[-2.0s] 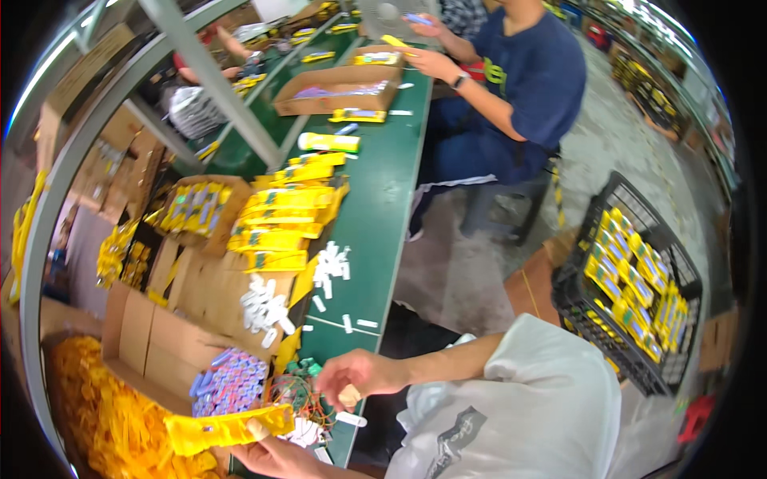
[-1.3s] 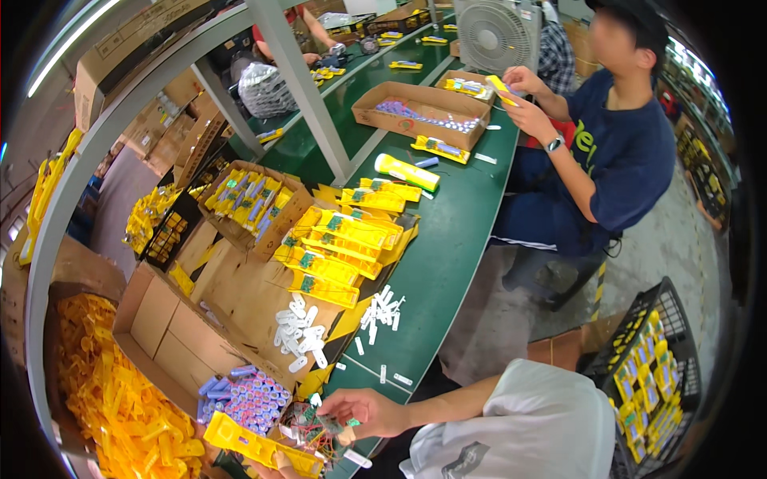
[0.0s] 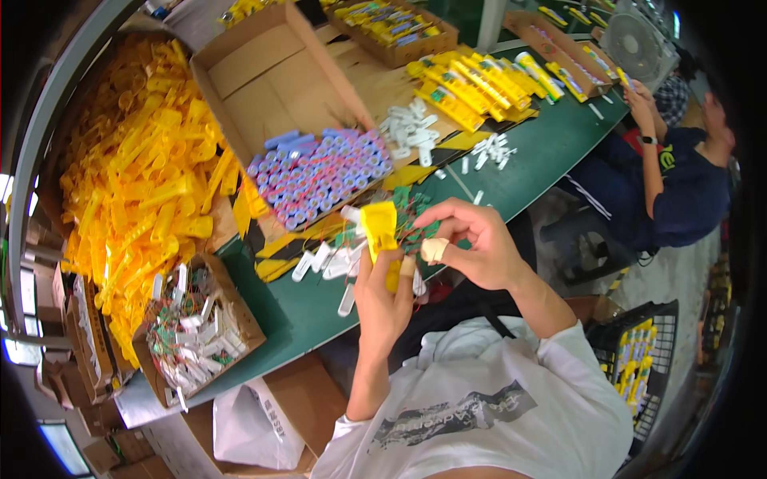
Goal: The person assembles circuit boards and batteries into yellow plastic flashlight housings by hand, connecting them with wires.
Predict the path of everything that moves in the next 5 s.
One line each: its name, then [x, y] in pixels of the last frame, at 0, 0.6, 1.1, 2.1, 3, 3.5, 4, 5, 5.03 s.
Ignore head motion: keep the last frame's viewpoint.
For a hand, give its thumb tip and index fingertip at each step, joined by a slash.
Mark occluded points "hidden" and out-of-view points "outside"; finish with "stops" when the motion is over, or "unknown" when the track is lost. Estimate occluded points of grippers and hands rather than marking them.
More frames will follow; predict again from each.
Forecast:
yellow plastic flashlight housing: [383, 243] [392, 253] [385, 261] [410, 259] [408, 254] [409, 256] [408, 254] [394, 290] [392, 291]
green circuit board with wires: [419, 237] [417, 248] [416, 251] [406, 250] [405, 239] [404, 242] [401, 244] [387, 283] [385, 283]
left hand: [406, 264]/[399, 257] [411, 258]/[407, 258] [403, 265]/[395, 266] [389, 255]/[402, 243] [383, 250]/[387, 230] [386, 250]/[392, 231] [397, 252]/[394, 240] [386, 288]/[354, 270] [387, 287]/[353, 270]
right hand: [424, 249]/[415, 228] [430, 257]/[419, 246] [433, 257]/[425, 246] [422, 244]/[415, 235] [421, 231]/[414, 225] [419, 233]/[414, 227] [416, 238]/[412, 221] [454, 171]/[449, 162] [445, 167]/[440, 156]

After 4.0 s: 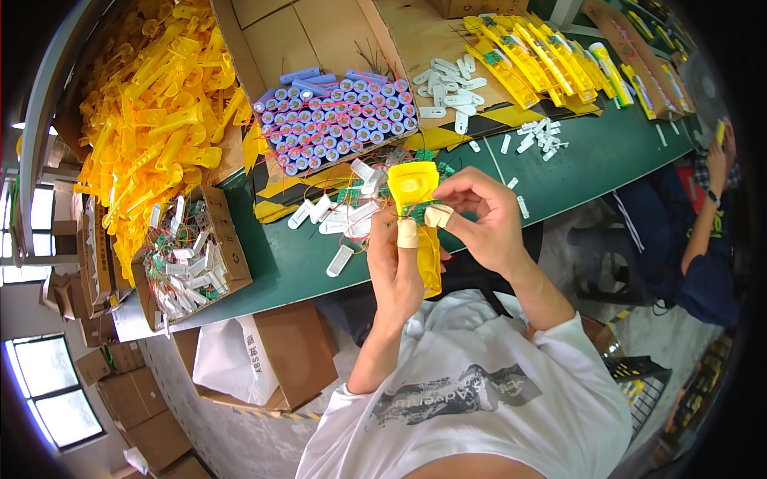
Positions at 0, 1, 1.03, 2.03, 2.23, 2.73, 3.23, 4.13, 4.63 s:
yellow plastic flashlight housing: [421, 228] [394, 263] [391, 263] [408, 261] [401, 260] [429, 247] [426, 245] [418, 242] [417, 239]
green circuit board with wires: [416, 213] [389, 252] [386, 252] [403, 252] [396, 256] [431, 241] [428, 253] [420, 238] [419, 238]
small white plastic switch cover: hidden hidden hidden [440, 264] [440, 262] [458, 245] [443, 242] [435, 234] [437, 231]
left hand: [407, 223]/[410, 205] [385, 260]/[357, 227] [387, 259]/[356, 227] [429, 262]/[393, 240] [429, 262]/[386, 242] [429, 248]/[422, 227] [429, 255]/[424, 237] [422, 240]/[418, 223] [420, 239]/[420, 229]
right hand: [435, 212]/[436, 190] [503, 144]/[500, 132] [493, 136]/[491, 122] [437, 278]/[436, 265] [435, 277]/[429, 255] [464, 249]/[454, 219] [448, 257]/[440, 226] [441, 256]/[432, 219] [442, 252]/[431, 214]

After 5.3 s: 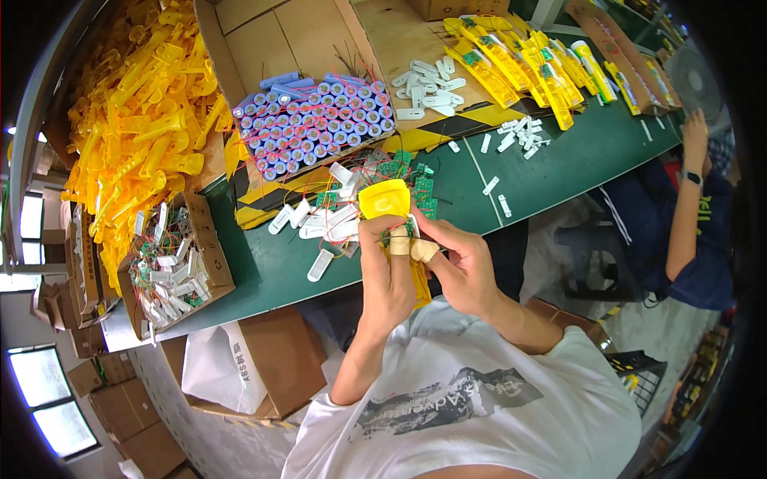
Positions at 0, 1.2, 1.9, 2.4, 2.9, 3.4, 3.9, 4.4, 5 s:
yellow plastic flashlight housing: [394, 234] [529, 67] hidden hidden hidden hidden hidden hidden hidden
green circuit board with wires: [397, 232] [525, 53] hidden hidden hidden hidden hidden hidden hidden
yellow plastic flashlight housing: hidden hidden hidden hidden [141, 195] [392, 359] [378, 270] [359, 182] [332, 267]
green circuit board wired to white LED module: hidden [393, 260] [393, 260] [393, 260] [393, 260] [401, 264] [426, 35] [412, 1] [393, 231]
left hand: [399, 234]/[401, 222] [489, 295]/[467, 221] [207, 252]/[206, 240] [201, 166]/[196, 161] [87, 211]/[86, 200] [390, 331]/[358, 302] [412, 275]/[388, 257] [404, 179]/[390, 175] [383, 252]/[352, 205]
right hand: [421, 251]/[414, 208] [530, 82]/[535, 60] [442, 170]/[434, 143] [452, 205]/[447, 187] [445, 225]/[443, 211] [418, 269]/[398, 255] [407, 59]/[394, 55] [423, 12]/[407, 15] [405, 233]/[396, 225]

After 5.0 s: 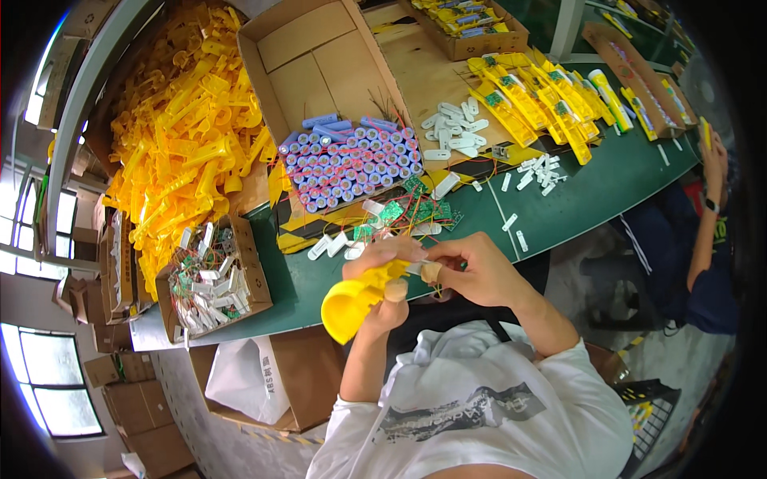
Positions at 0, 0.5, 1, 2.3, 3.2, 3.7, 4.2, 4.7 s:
yellow plastic flashlight housing: [363, 298] [403, 331] [381, 305] [325, 222] [376, 188] [298, 272] [376, 264] [358, 275]
green circuit board wired to white LED module: [418, 268] hidden hidden [472, 289] [434, 306] [442, 284] [417, 279] [405, 271]
left hand: [405, 288]/[382, 249] [444, 328]/[436, 286] [375, 321]/[376, 275] [359, 228]/[323, 220] [396, 212]/[372, 192] [335, 260]/[276, 254] [402, 290]/[389, 255] [397, 277]/[369, 267]
right hand: [428, 271]/[421, 264] [443, 291]/[426, 260] [432, 291]/[419, 265] [493, 296]/[472, 282] [449, 313]/[434, 237] [450, 294]/[434, 260] [430, 284]/[434, 281] [440, 284]/[427, 273]

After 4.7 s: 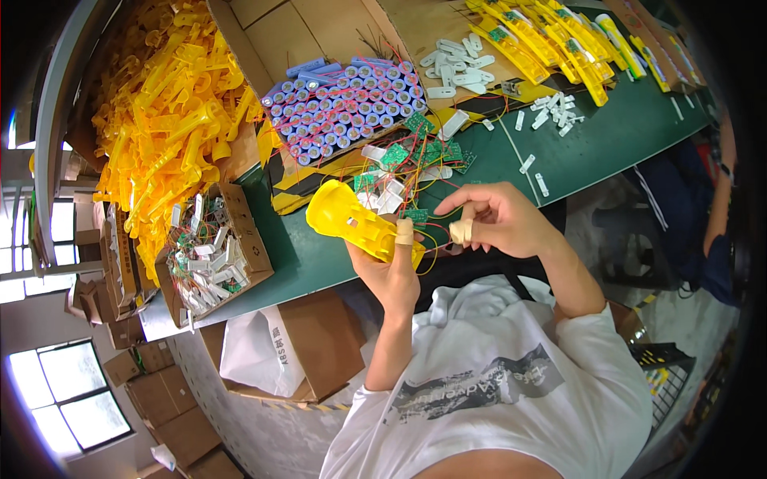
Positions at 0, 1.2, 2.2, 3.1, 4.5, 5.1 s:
yellow plastic flashlight housing: [362, 225] [365, 243] [414, 234] [411, 231] [419, 229] [408, 221]
green circuit board wired to white LED module: [416, 217] [433, 234] [413, 219] [412, 218] [412, 211] [404, 206]
small white plastic switch cover: hidden hidden hidden hidden [468, 81] [459, 145]
left hand: [407, 224]/[375, 215] [419, 245]/[392, 230] [383, 233]/[404, 207] [403, 228]/[404, 205] [396, 222]/[392, 191] [402, 215]/[375, 183]
right hand: [457, 229]/[441, 217] [445, 235]/[439, 225] [429, 211]/[426, 202] [428, 209]/[423, 187] [474, 90]/[463, 72] [463, 149]/[445, 115]

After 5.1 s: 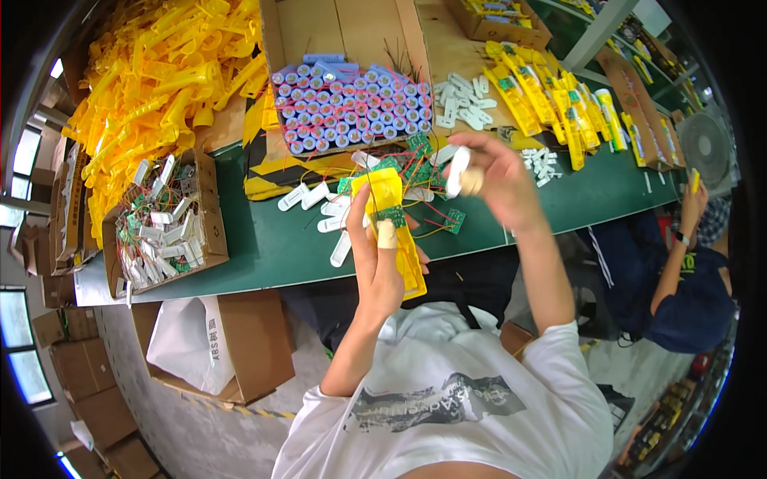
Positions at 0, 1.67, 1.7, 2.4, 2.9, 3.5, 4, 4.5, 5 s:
yellow plastic flashlight housing: [391, 232] [406, 230] [406, 229] [486, 224] [582, 99] hidden hidden hidden hidden
green circuit board wired to white LED module: [389, 217] [409, 231] [410, 230] [490, 224] [582, 89] hidden hidden hidden hidden
small white plastic switch cover: [457, 171] [425, 226] [425, 225] hidden hidden hidden hidden hidden hidden
green circuit board wired to white LED module: hidden hidden hidden hidden hidden [417, 146] [413, 132] [470, 201] [424, 268]
left hand: [388, 224]/[365, 187] [410, 233]/[412, 222] [410, 233]/[412, 222] [476, 236]/[463, 196] [425, 293]/[426, 270] [367, 245]/[364, 230] [364, 247]/[352, 234] [422, 251]/[420, 237] [414, 283]/[414, 256]
right hand: [460, 176]/[450, 141] [426, 243]/[423, 213] [427, 242]/[424, 213] [501, 264]/[490, 206] [579, 95]/[586, 92] [445, 120]/[453, 118] [408, 148]/[410, 115] [476, 221]/[470, 180] [428, 283]/[422, 260]

